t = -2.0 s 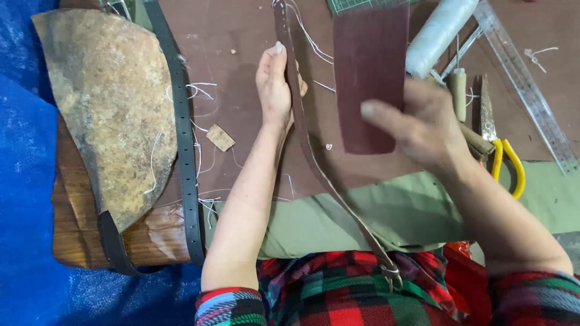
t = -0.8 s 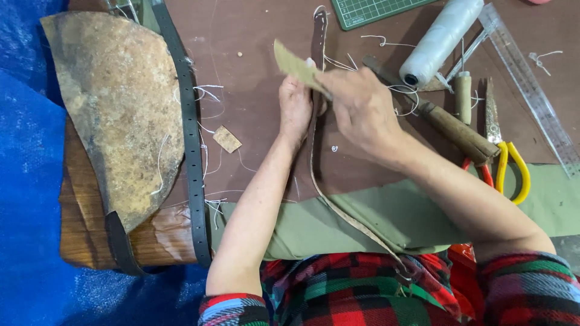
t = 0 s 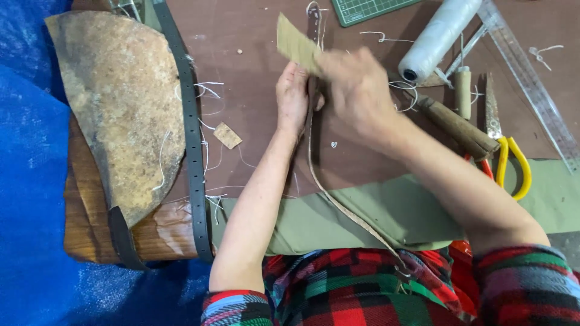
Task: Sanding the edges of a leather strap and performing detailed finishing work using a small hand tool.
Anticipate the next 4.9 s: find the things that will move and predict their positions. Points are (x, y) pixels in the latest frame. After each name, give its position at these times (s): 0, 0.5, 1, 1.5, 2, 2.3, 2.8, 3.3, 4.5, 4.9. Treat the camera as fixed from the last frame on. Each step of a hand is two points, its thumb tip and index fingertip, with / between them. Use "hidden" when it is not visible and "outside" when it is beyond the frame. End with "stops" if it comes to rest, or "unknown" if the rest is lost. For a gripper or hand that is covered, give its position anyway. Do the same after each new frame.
brown leather strap with buckle: (309, 140) (311, 142) (308, 145) (302, 156) (312, 121) (293, 74) (323, 140) (315, 137) (330, 169) (320, 159)
maroon sandpaper sheet: (308, 54) (305, 85) (302, 112) (307, 127) (320, 162) (325, 133) (340, 85) (306, 107) (338, 130) (319, 123)
left hand: (305, 65)/(312, 70) (303, 57)/(311, 69) (299, 56)/(307, 66) (303, 51)/(309, 65) (292, 52)/(301, 61) (280, 51)/(289, 57) (307, 59)/(320, 59) (297, 51)/(306, 51) (298, 49)/(304, 45) (267, 46)/(282, 61)
right hand: (341, 76)/(318, 57) (331, 98)/(311, 92) (328, 118)/(308, 110) (318, 129)/(302, 121) (329, 180)/(327, 172) (327, 144)/(319, 140) (340, 97)/(337, 92) (330, 111)/(315, 101) (350, 149)/(340, 137) (324, 132)/(318, 128)

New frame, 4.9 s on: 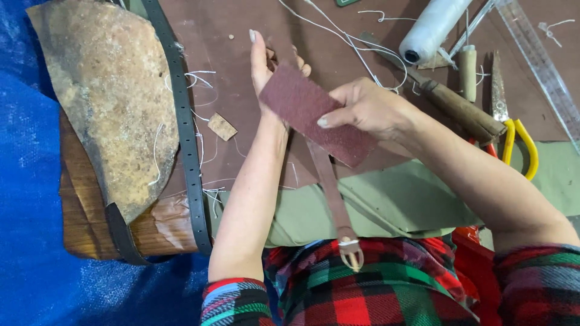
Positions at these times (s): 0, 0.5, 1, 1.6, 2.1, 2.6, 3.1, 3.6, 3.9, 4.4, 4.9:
brown leather strap with buckle: (317, 152) (313, 108) (314, 98) (316, 62) (314, 63) (317, 65) (316, 72) (318, 70) (319, 52) (308, 72) (310, 33)
maroon sandpaper sheet: (315, 115) (333, 62) (312, 65) (312, 88) (311, 91) (314, 96) (312, 110) (314, 110) (314, 85) (340, 119) (327, 106)
left hand: (257, 34)/(274, 50) (308, 49)/(318, 55) (311, 52)/(312, 56) (306, 47)/(304, 70) (303, 49)/(302, 73) (305, 46)/(303, 71) (305, 51)/(303, 77) (306, 47)/(305, 75) (326, 81)/(310, 53) (289, 42)/(295, 67) (274, 40)/(305, 44)
right hand: (320, 124)/(315, 119) (337, 79)/(328, 67) (335, 76)/(318, 65) (336, 93)/(320, 85) (333, 95)/(318, 86) (335, 99)/(319, 91) (337, 112)/(316, 102) (341, 111)/(321, 104) (359, 93)/(330, 78) (350, 141)/(362, 154) (330, 114)/(322, 103)

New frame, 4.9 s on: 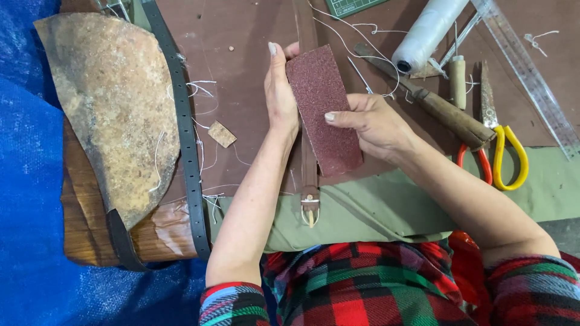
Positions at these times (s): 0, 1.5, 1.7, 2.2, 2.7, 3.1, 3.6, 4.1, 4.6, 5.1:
brown leather strap with buckle: (307, 41) (287, 46) (296, 44) (293, 46) (299, 46) (303, 40) (322, 52) (347, 103) (359, 57) (314, 64)
maroon sandpaper sheet: (324, 110) (317, 159) (327, 104) (319, 141) (347, 118) (484, 48) (506, 57) stops
left hand: (272, 48)/(303, 51) (277, 48)/(303, 48) (289, 47)/(314, 51) (287, 49)/(312, 51) (292, 52)/(315, 55) (306, 55)/(314, 50) (323, 71)/(338, 65) (299, 139)/(334, 142) (337, 61)/(345, 60) (312, 48)/(315, 45)
right hand: (327, 118)/(320, 108) (329, 160)/(315, 153) (361, 107)/(334, 93) (330, 126)/(315, 150) (359, 136)/(361, 113) (496, 36)/(511, 16) (428, 64)/(434, 29) (401, 89)/(361, 66) (353, 90)/(364, 82) (351, 145)/(342, 136)

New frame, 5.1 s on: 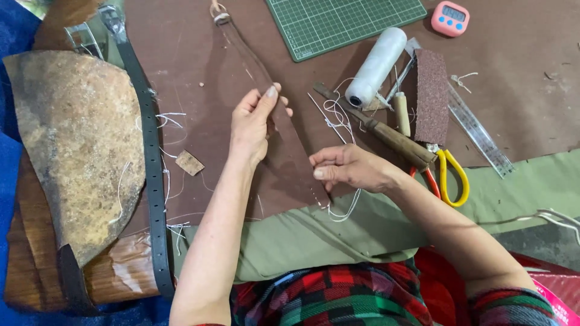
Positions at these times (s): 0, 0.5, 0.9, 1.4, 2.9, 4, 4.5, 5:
brown leather strap with buckle: (276, 104) (289, 86) (269, 89) (283, 94) (289, 88) (280, 80) stops
white stitching thread: (343, 214) (343, 214) (332, 196) (333, 193) (337, 139) (328, 179) stops
left hand: (274, 90)/(278, 87) (324, 132)/(316, 132) (304, 118)/(298, 113) (312, 133)/(309, 117) (306, 155)/(306, 97) (302, 138)/(298, 93) (301, 148)/(295, 100) (302, 146)/(296, 98)
right hand: (314, 176)/(306, 168) (313, 155)/(316, 153) (311, 180)/(320, 169) (319, 165)/(320, 169) (392, 85)/(384, 74) (385, 205)/(370, 207) unknown

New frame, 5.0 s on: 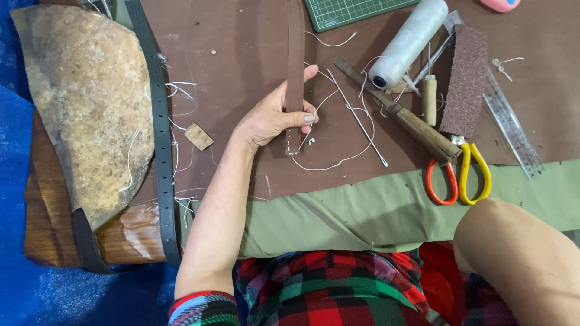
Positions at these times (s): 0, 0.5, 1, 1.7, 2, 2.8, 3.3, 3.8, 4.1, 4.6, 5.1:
brown leather strap with buckle: (295, 50) (297, 50) (296, 51) (297, 66) (295, 67) (286, 60) (292, 51) (274, 49) (269, 50) (269, 48) (268, 44)
long metal needle: (357, 118) (357, 118) (357, 118) (368, 115) (400, 134) (305, 72) (340, 51) (372, 54) (358, 58) (348, 70) (356, 64)
left hand: (315, 123)/(313, 69) (314, 115)/(313, 67) (314, 115)/(313, 68) (319, 114)/(316, 66) (320, 114)/(315, 64) (318, 97)/(307, 45) (326, 123)/(319, 107) (312, 100)/(310, 87) (311, 96)/(306, 93) (310, 93)/(307, 89) (301, 89)/(303, 79)
right hand: (507, 306)/(481, 298) (382, 163)/(375, 156) (376, 154)/(382, 160) (397, 161)/(405, 159) (448, 192)/(442, 168) (313, 124)/(319, 127) (323, 104)/(325, 109) (362, 93)/(354, 86) (360, 113)/(350, 108) (360, 116)/(350, 111) (359, 118)/(353, 116)

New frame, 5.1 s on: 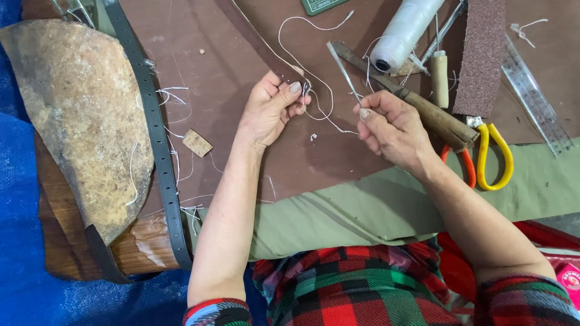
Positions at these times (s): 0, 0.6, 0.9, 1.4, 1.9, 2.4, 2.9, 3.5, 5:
brown leather strap with buckle: (258, 41) (265, 42) (270, 45) stops
long metal needle: (349, 81) (325, 90) (367, 42) (343, 15) (354, 119) (351, 120) (355, 117) (363, 113) (306, 52)
white stitching thread: (330, 109) (325, 119) (348, 85) (335, 60) (357, 79) (357, 79) (357, 79) (357, 79) (319, 82)
left hand: (299, 86)/(300, 74) (312, 92)/(309, 86) (314, 96)/(307, 92) (313, 95)/(309, 91) (316, 94)/(313, 92) (317, 97)/(314, 93) (317, 94)/(314, 83) (316, 95)/(312, 87) (317, 96)/(306, 97)
right hand: (364, 113)/(357, 111) (330, 127)/(329, 127) (352, 79)/(355, 83) (343, 46)/(347, 11) (372, 145)/(357, 126) (369, 144)/(358, 130) (373, 140)/(362, 130) (373, 131)/(366, 124) (313, 72)/(313, 73)

